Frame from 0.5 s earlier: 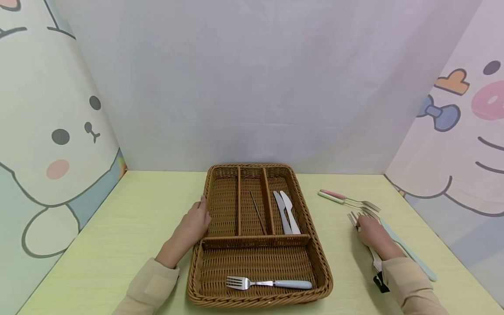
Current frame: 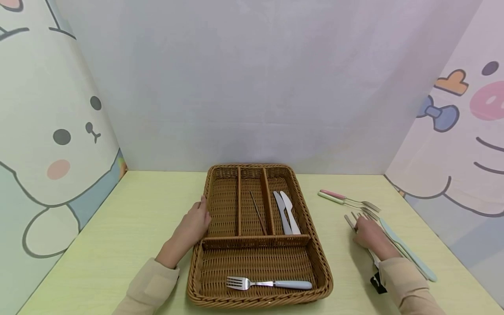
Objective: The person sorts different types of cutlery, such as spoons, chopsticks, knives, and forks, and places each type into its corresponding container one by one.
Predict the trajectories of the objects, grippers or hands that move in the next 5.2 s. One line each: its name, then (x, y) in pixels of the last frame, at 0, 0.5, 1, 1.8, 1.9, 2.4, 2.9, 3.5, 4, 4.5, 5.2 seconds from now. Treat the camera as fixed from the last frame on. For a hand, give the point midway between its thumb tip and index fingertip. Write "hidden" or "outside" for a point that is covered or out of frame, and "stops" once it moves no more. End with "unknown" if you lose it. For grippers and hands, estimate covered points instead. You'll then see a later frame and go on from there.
small steel spoon: (365, 242) (365, 244) (362, 244) (352, 234) (349, 232) (332, 220) (314, 213) (284, 207) (260, 202) (244, 197) (231, 193)
right hand: (363, 236) (360, 235) (357, 234) (347, 224) (344, 222) (326, 208) (305, 201) (273, 194) (250, 185) (234, 179) (225, 175)

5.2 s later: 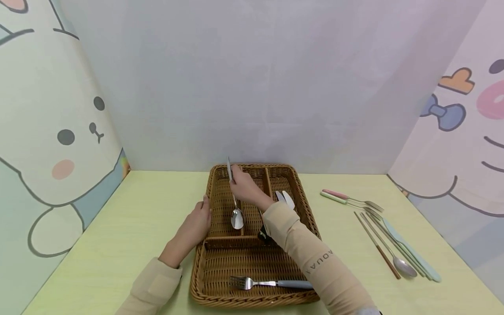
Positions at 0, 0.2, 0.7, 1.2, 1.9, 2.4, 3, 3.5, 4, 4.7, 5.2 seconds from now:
small steel spoon: (233, 192) (231, 194) (229, 203) (230, 206) (231, 207) (232, 206) (231, 214) stops
right hand: (228, 175) (227, 176) (226, 187) (224, 190) (225, 212) (225, 202) (226, 210) (232, 199) (255, 196) (303, 194) (338, 207)

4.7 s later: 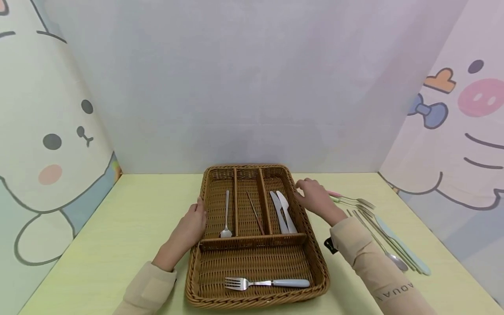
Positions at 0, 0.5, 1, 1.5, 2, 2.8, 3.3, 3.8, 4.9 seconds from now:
brown-handled metal chopstick: (368, 240) (368, 240) (368, 240) (368, 240) (367, 240) (359, 228) (343, 220) (324, 212) (273, 205)
right hand: (297, 193) (331, 206) (357, 220) (367, 228) (366, 231) (355, 224) (332, 208) (317, 203) (264, 198)

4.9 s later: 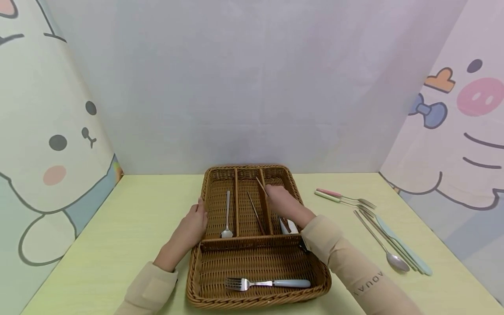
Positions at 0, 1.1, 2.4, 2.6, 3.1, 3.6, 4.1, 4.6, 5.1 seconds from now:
brown-handled metal chopstick: (273, 206) (257, 209) (255, 214) stops
right hand: (265, 199) (251, 198) (247, 209) (246, 204) (254, 203) (274, 199) (310, 198) (340, 208) (365, 223)

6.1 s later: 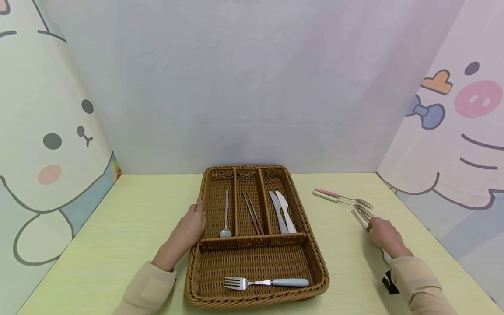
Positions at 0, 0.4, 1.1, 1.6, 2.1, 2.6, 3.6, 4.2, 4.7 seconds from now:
long steel spoon: (376, 239) (375, 238) (367, 232) (355, 224) (338, 216) (315, 209) (275, 207) (256, 207) (240, 204)
right hand: (377, 233) (375, 234) (365, 228) (353, 219) (332, 208) (311, 202) (270, 209) (249, 207) (231, 201)

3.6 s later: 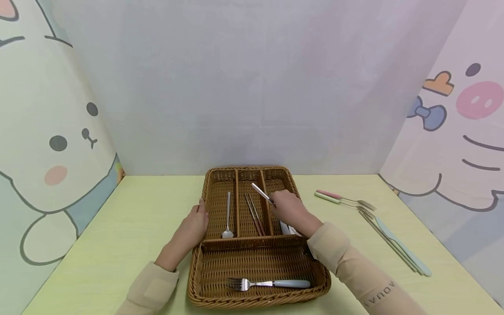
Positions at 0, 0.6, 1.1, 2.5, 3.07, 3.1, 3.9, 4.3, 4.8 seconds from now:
long steel spoon: (276, 207) (258, 207) (241, 205) (225, 205) (225, 206) (225, 206) (228, 214) stops
right hand: (272, 210) (251, 208) (233, 202) (222, 200) (221, 214) (221, 215) (222, 221) (221, 211) (241, 202)

